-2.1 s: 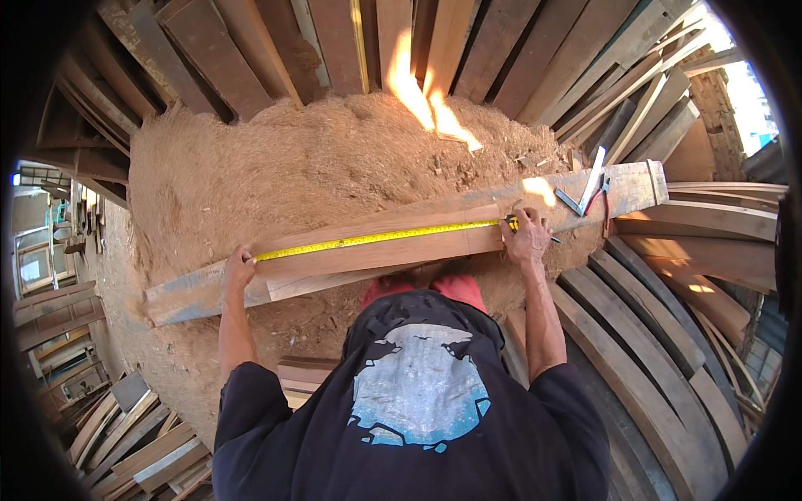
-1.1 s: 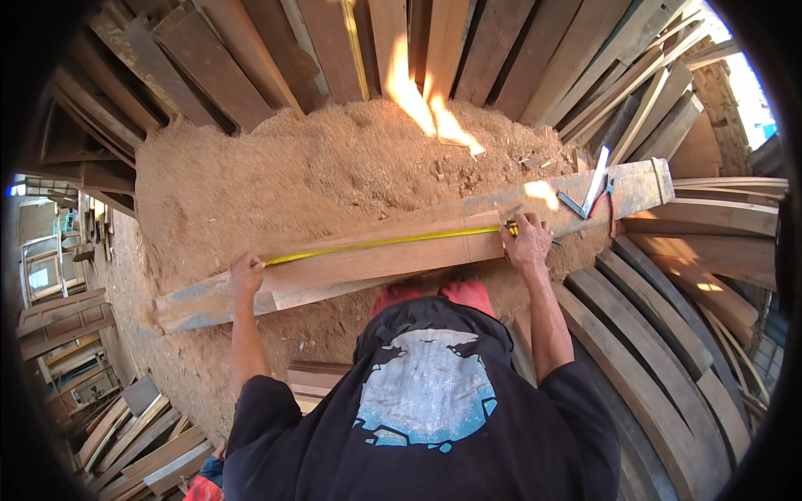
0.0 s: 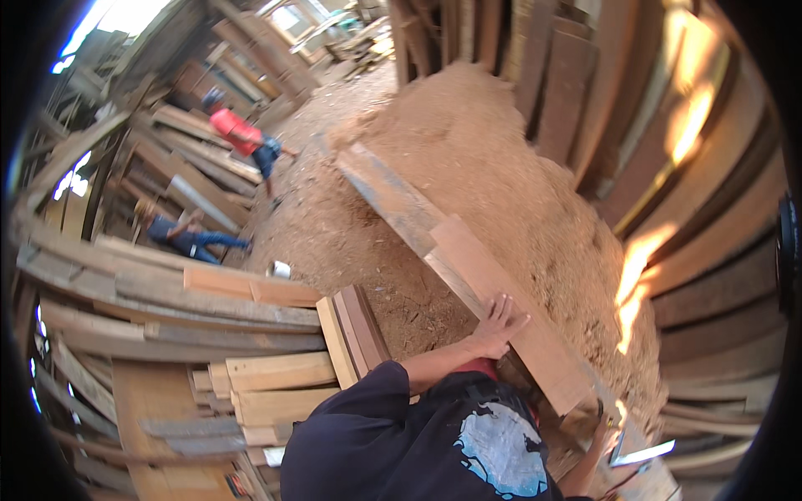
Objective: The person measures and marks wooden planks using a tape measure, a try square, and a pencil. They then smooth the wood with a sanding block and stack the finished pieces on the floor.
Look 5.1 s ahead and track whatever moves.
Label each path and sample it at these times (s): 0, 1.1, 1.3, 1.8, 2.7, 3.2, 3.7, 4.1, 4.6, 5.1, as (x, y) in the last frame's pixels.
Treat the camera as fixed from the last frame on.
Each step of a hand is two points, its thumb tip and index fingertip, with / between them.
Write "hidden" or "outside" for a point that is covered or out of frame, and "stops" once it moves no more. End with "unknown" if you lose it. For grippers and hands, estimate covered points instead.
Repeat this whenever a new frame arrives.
smooth reddish wooden plank: (511, 313) (515, 305) (513, 296) (522, 295) (525, 299) (524, 306) (516, 310) (519, 306) (507, 312) (502, 316)
left hand: (504, 348)/(526, 314) (510, 348)/(533, 318) (511, 345)/(532, 321) (450, 369)/(453, 365) (469, 378)/(469, 375) (494, 396)/(491, 387) (526, 379)/(517, 367) (551, 380)/(549, 372) (547, 383)/(547, 376) (490, 383)/(477, 369)
right hand: (607, 414)/(618, 426) (610, 359)/(625, 354) (571, 339)/(579, 336) (576, 335)/(580, 343) (582, 336)/(587, 341) (579, 356)/(587, 365) (562, 377)/(566, 380) (568, 369)/(577, 372) (556, 378)/(573, 383) (492, 394)/(508, 395)

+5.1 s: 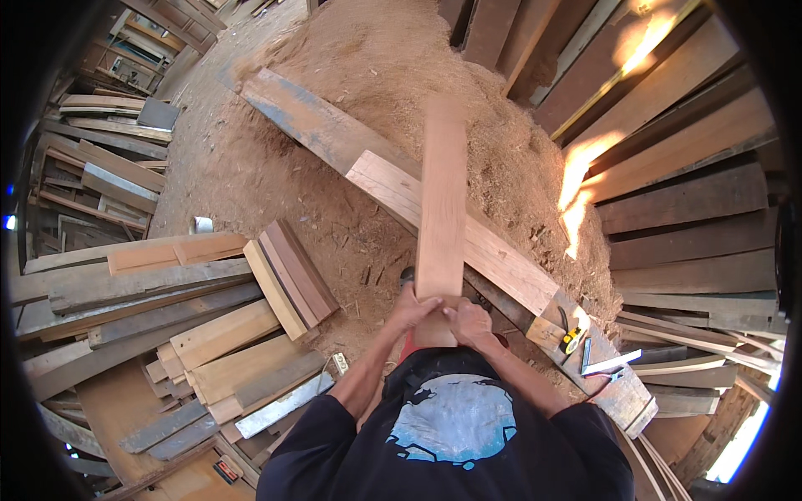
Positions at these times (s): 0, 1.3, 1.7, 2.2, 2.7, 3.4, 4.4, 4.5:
smooth reddish wooden plank: (441, 225) (455, 223) (485, 240) (487, 244) (481, 235) (479, 227) (482, 233) (483, 235)
wooden sanding block: (545, 334) hidden hidden (547, 332) (524, 349) (500, 302) (509, 302) (505, 290)
left hand: (440, 300)/(421, 286) (370, 197)/(388, 178) (436, 237)/(468, 205) (481, 267)/(510, 236) (487, 267)/(516, 239) (491, 290)/(498, 291) (495, 248)/(505, 238) (487, 249)/(492, 239)
right hand: (444, 312)/(461, 311) (501, 272)/(519, 250) (548, 312)/(570, 314) (534, 316)/(546, 351) (519, 346)/(527, 344) (509, 310)/(526, 305) (520, 298)/(523, 310) (513, 283)/(515, 304)

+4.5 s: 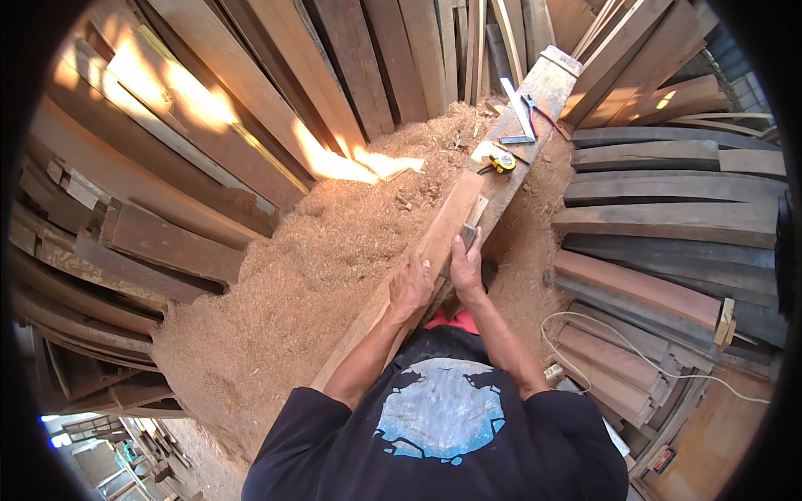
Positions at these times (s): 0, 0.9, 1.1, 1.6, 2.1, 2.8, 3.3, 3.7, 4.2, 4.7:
smooth reddish wooden plank: (415, 273) (425, 264) (428, 263) (426, 262) (424, 266) (435, 274) (461, 261) (477, 253) stops
wooden sanding block: (466, 244) (494, 195) (470, 250) (496, 188) (491, 203) (506, 233) (521, 230) (531, 228) (528, 230) (523, 232)
left hand: (427, 265)/(417, 259) (430, 270)/(419, 265) (429, 270)/(419, 264) (429, 270)/(419, 262) (436, 276)/(416, 257) (450, 289)/(436, 256) (477, 269)/(470, 234) (491, 264)/(484, 225) stops
right hand: (459, 237)/(477, 228) (481, 192)/(501, 187) (460, 237)/(480, 228) (486, 183)/(504, 178) (476, 199)/(496, 193) (517, 221)/(508, 217) (527, 217)/(518, 219) (536, 210)/(519, 219) (534, 212)/(515, 224) (529, 215)/(515, 226)

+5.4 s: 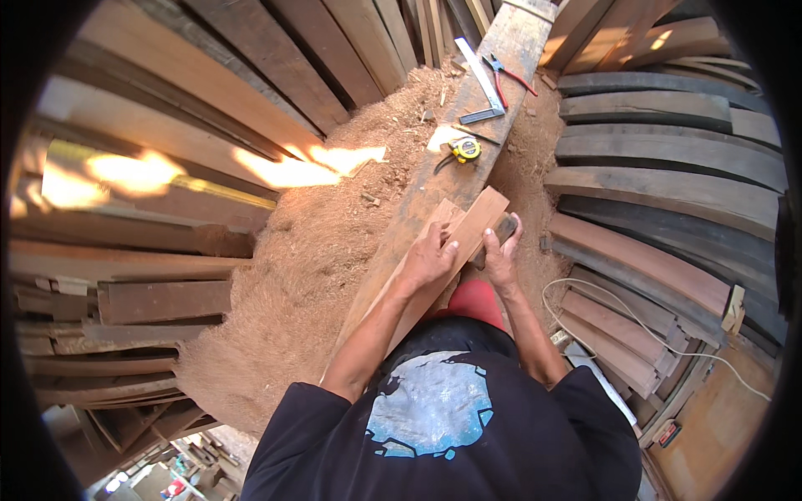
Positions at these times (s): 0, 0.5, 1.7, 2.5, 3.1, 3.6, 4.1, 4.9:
smooth reddish wooden plank: (426, 282) (415, 299) (404, 292) (402, 292) (405, 302) (409, 309) (405, 317) (404, 322)
wooden sanding block: (496, 238) (468, 277) (478, 234) (456, 243) (423, 321) (447, 294) (394, 382) (379, 404)
left hand: (454, 249)/(444, 228) (410, 301)/(403, 299) (377, 364)/(360, 330) (389, 357)/(368, 329) (382, 339)/(380, 317) (385, 348)/(381, 326) (382, 343)/(383, 321) (379, 338)/(379, 319)
right hand: (487, 232)/(511, 215) (452, 274)/(484, 257) (463, 234)/(496, 218) (441, 246)/(477, 225) (406, 324)/(440, 304) (431, 296)/(461, 279) (381, 382)/(410, 363) (369, 409)/(394, 390)

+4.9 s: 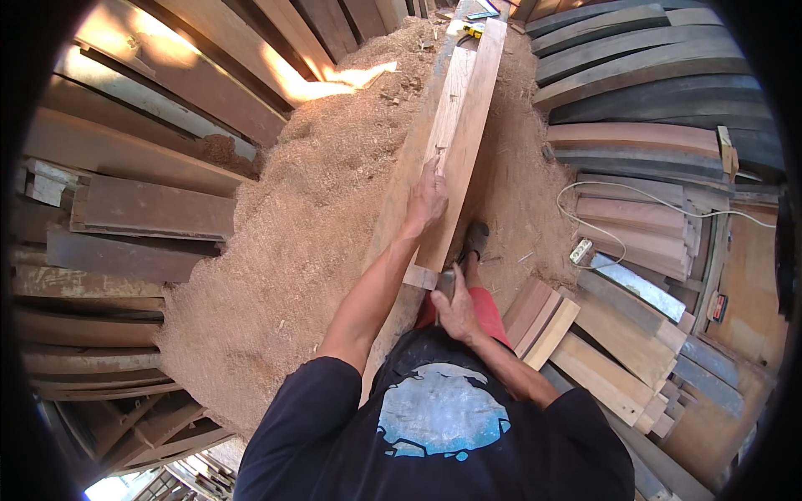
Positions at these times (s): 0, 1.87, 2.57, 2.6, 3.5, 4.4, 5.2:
smooth reddish wooden plank: (465, 144) (458, 147) (513, 194) (517, 193) (626, 153) (597, 147) (578, 171)
wooden sanding block: (446, 284) (473, 242) (545, 250) (548, 247) (718, 186) (622, 226) (668, 150)
left hand: (440, 171)/(434, 154) (440, 247)/(413, 204) (462, 344)/(480, 240) (470, 332)/(488, 226) (590, 223)/(647, 70) (561, 240)/(614, 86) (526, 268)/(595, 177)
right hand: (435, 292)/(459, 263) (472, 236)/(466, 235) (554, 243)/(512, 213) (557, 238)/(516, 208) (731, 207)/(727, 106) (658, 227)/(642, 149) (678, 150)/(678, 81)

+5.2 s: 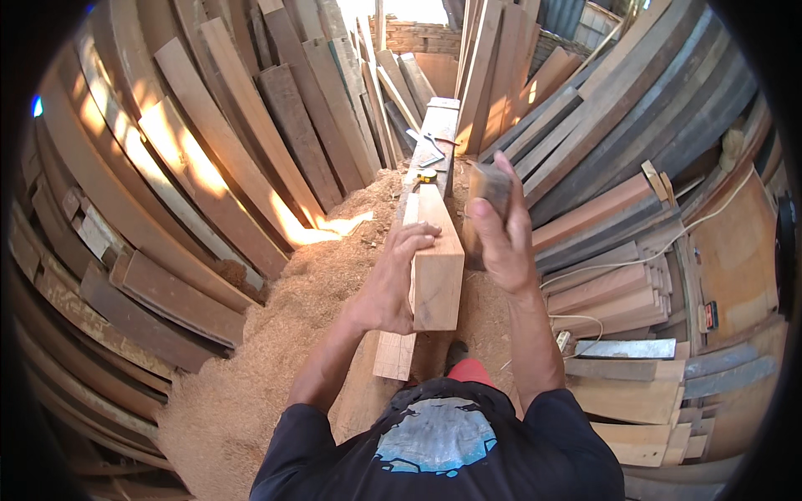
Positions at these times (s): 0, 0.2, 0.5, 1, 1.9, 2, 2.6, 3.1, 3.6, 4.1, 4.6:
smooth reddish wooden plank: (435, 244) (414, 264) (407, 280) (402, 288) (418, 267) (417, 264) (410, 268) (409, 274) (407, 271) (404, 293) (401, 299)
wooden sanding block: (486, 210) (457, 302) (440, 327) (420, 342) (434, 258) (439, 233) (435, 191) (440, 190) (435, 181) (433, 178) hidden
left hand: (433, 313)/(431, 240) (419, 341)/(408, 278) (407, 386)/(384, 310) (399, 399)/(370, 358) (406, 334)/(394, 328) (407, 335)/(394, 328) (409, 347)/(388, 338) (417, 357)/(386, 340) (418, 347)/(383, 332) (420, 332)/(378, 318) (428, 315)/(405, 338)
right hand: (476, 206)/(493, 167) (475, 276)/(454, 274) (457, 301)/(432, 304) (422, 320)/(407, 321) (429, 260)/(439, 254) (436, 231)/(445, 227) (438, 179)/(433, 185) (446, 190)/(445, 197) (437, 197)/(439, 194) (413, 273)/(391, 262) (420, 263)/(388, 273)

